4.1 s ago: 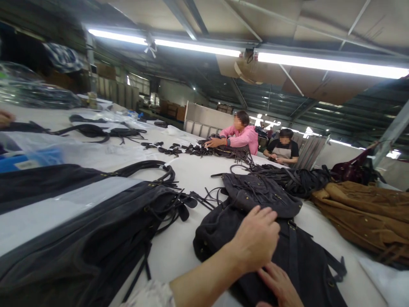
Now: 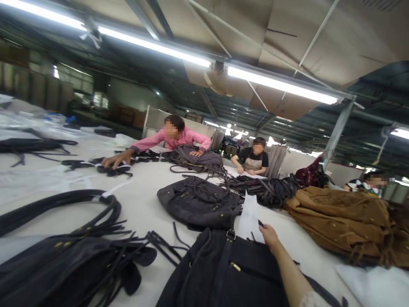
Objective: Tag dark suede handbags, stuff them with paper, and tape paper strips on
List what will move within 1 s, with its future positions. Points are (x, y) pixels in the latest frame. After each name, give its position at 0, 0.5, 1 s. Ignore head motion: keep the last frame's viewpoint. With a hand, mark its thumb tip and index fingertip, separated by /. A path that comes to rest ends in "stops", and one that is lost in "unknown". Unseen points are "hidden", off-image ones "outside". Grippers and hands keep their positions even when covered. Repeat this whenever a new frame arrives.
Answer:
wide white paper strip: (249, 218) (263, 218) (256, 304)
right hand: (256, 224)/(257, 226) (264, 229)/(261, 233) outside

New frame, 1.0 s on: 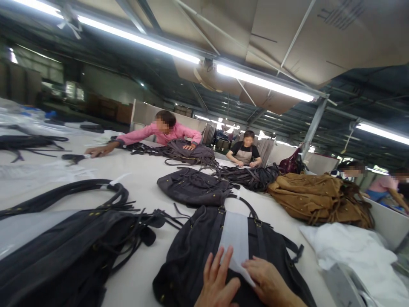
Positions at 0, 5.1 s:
right hand: (250, 278)/(239, 276) (387, 302)/outside

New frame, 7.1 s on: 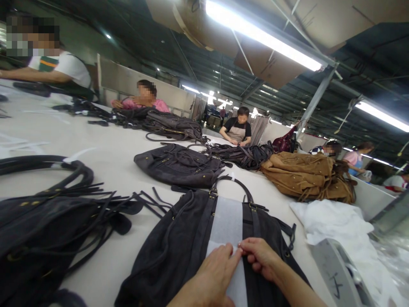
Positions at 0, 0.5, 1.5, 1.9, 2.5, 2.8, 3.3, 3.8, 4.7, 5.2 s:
wide white paper strip: (226, 239) (225, 240) (223, 238) (228, 242) (240, 247) (239, 247) (238, 266) (222, 269) (219, 253) (216, 250)
piece of clear tape: hidden hidden hidden hidden hidden (367, 274) outside (301, 283) (212, 241) (214, 234)
left hand: outside/(238, 253) outside/(239, 265) outside/(240, 263) outside/(241, 261) (231, 287)/(237, 262) (226, 284)/(235, 262) (235, 300)/(236, 272) outside/(230, 281) (232, 301)/(227, 287) (228, 291)/(227, 285)
right hand: (240, 245)/(241, 248) (240, 241)/(241, 245) (239, 242)/(244, 220) (241, 230)/(244, 216) (357, 259)/(366, 278) (357, 258)/(367, 275) outside (303, 295)/(297, 288) (214, 233)/(215, 237) (220, 220)/(222, 222)

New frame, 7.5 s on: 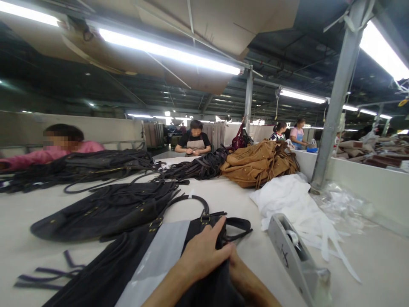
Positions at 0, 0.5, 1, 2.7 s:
large black suede handbag: (157, 266) (148, 272) (165, 273) outside
left hand: (227, 247)/(226, 226) (204, 246)/(221, 238) (244, 280)/(249, 247) outside/(264, 289)

